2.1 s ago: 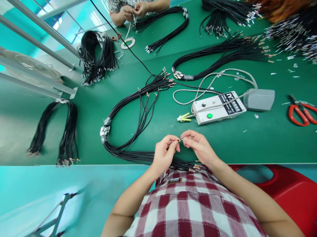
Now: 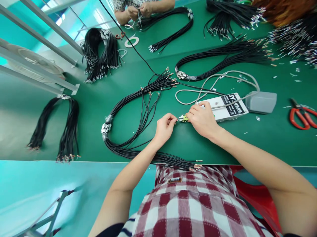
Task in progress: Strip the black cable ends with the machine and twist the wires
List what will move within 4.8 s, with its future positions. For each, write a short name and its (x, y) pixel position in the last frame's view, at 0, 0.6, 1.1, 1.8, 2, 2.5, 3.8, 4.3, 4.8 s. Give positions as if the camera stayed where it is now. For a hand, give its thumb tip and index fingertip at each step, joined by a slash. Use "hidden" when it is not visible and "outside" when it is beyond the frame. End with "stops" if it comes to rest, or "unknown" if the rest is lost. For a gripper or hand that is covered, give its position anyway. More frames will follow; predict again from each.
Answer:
black cable: hidden hidden hidden hidden (185, 161) (191, 144) (190, 138) (193, 137) (187, 134)
left hand: (177, 119)/(176, 122) (177, 118)/(177, 121) (171, 119)/(171, 121) (178, 137)/(180, 137) (180, 158)/(182, 158) (190, 146)/(193, 144) (194, 140)/(195, 135) (191, 138)/(193, 140) (184, 132)/(186, 136)
right hand: (189, 113)/(190, 120) (207, 118)/(203, 114) (216, 125)/(212, 124) (205, 136)/(203, 134) (205, 137)/(203, 135) (204, 136)/(202, 134) (193, 138)/(193, 139) (195, 137)/(194, 140) (190, 133)/(190, 133)

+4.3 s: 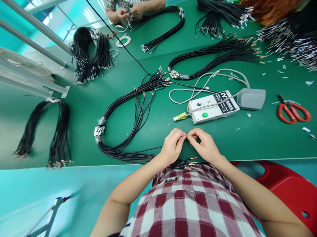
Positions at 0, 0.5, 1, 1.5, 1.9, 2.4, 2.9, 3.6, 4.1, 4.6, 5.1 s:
black cable: (186, 136) (180, 132) (169, 120) (171, 119) (171, 119) (110, 96) hidden hidden hidden hidden hidden
black cable: hidden hidden hidden hidden hidden hidden (168, 161) (174, 131) (178, 132) stops
left hand: (184, 136)/(186, 139) (178, 131)/(180, 135) (169, 119)/(168, 122) (170, 119)/(170, 121) (169, 119)/(169, 122) (116, 96)/(117, 96) (164, 162)/(167, 162) (174, 133)/(172, 133) (179, 132)/(180, 134) stops
right hand: (189, 136)/(188, 139) (184, 132)/(183, 131) (182, 113)/(180, 119) (189, 118)/(184, 114) (209, 124)/(205, 124) (205, 134)/(204, 134) (201, 135)/(199, 133) (183, 161)/(177, 162) (186, 128)/(185, 126) (182, 130)/(184, 130) (182, 129)/(182, 131)

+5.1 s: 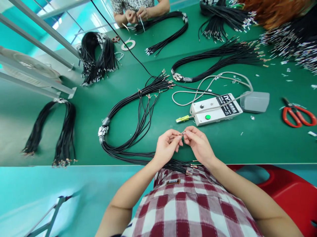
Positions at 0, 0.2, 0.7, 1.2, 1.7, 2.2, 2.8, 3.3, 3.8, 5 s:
black cable: (181, 134) (181, 134) (181, 134) (181, 133) (184, 135) (181, 135) (174, 124) (174, 121) (175, 120) (140, 102)
left hand: (184, 135)/(181, 137) (184, 135)/(181, 137) (183, 134)/(180, 137) (183, 135)/(180, 136) (187, 137)/(186, 135) (181, 133)/(180, 137) (176, 122)/(173, 126) (174, 121)/(173, 123) (174, 120)/(173, 123) (140, 108)/(140, 103)
right hand: (186, 131)/(185, 133) (187, 132)/(186, 135) (184, 131)/(184, 133) (186, 132)/(184, 132) (183, 135)/(184, 137) (191, 132)/(189, 131) (188, 118)/(184, 120) (178, 117)/(186, 123) (211, 120)/(206, 119) (200, 139)/(197, 138)

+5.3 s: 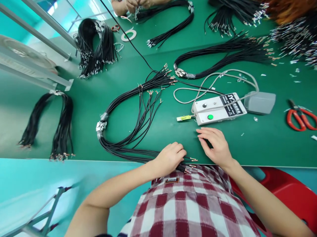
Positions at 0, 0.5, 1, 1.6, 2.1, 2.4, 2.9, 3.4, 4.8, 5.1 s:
black cable: (186, 158) (185, 138) (183, 137) (183, 139) (183, 138) (183, 138) (183, 137) (183, 137) (176, 127) (174, 122)
left hand: (184, 158)/(183, 159) (184, 140)/(186, 142) (183, 138)/(184, 139) (183, 138)/(184, 140) (183, 138)/(183, 140) (183, 138)/(184, 140) (183, 138)/(182, 140) (184, 138)/(182, 141) (175, 127)/(175, 131) (174, 121)/(172, 124)
right hand: (201, 139)/(198, 138) (194, 135)/(191, 134) (187, 136)/(187, 134) (189, 131)/(187, 133) (189, 133)/(187, 136) (189, 133)/(187, 136) (187, 141)/(185, 140) (184, 138)/(184, 137) (186, 127)/(184, 123) (189, 117)/(185, 120)

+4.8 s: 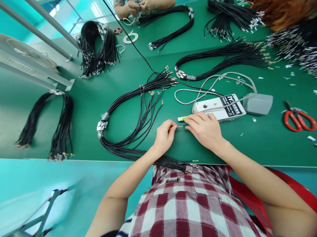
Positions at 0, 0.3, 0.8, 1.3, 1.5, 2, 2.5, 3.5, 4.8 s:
black cable: (177, 126) (175, 121) (176, 119) (176, 119) (175, 121) (129, 92) hidden hidden hidden
black cable: hidden hidden hidden hidden hidden hidden (188, 162) (184, 140) (183, 141)
left hand: (176, 126)/(177, 130) (175, 120)/(174, 123) (176, 118)/(176, 121) (176, 119)/(176, 121) (173, 120)/(173, 123) (132, 91)/(131, 90) (188, 163)/(188, 164) (183, 140)/(183, 143) (189, 142)/(188, 138)
right hand: (187, 126)/(186, 122) (190, 117)/(186, 120) (187, 114)/(183, 119) (214, 130)/(211, 129) (214, 127)/(212, 127) (203, 138)/(202, 135) (203, 138)/(202, 135) (190, 134)/(190, 135) (184, 139)/(186, 141)

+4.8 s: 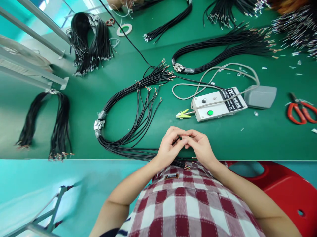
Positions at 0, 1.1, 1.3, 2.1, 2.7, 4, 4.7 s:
black cable: (180, 138) (181, 132) (176, 125) (175, 116) (174, 116) hidden hidden
black cable: hidden hidden hidden hidden hidden (186, 155) (186, 133)
left hand: (186, 139)/(186, 134) (181, 131)/(182, 135) (176, 124)/(177, 127) (175, 115)/(174, 118) (173, 116)/(173, 119) (184, 153)/(184, 155) (185, 134)/(187, 137)
right hand: (181, 136)/(183, 138) (184, 132)/(186, 134) (185, 125)/(185, 121) (186, 112)/(185, 115) (212, 123)/(209, 123) (202, 135)/(200, 133) (192, 130)/(191, 130)

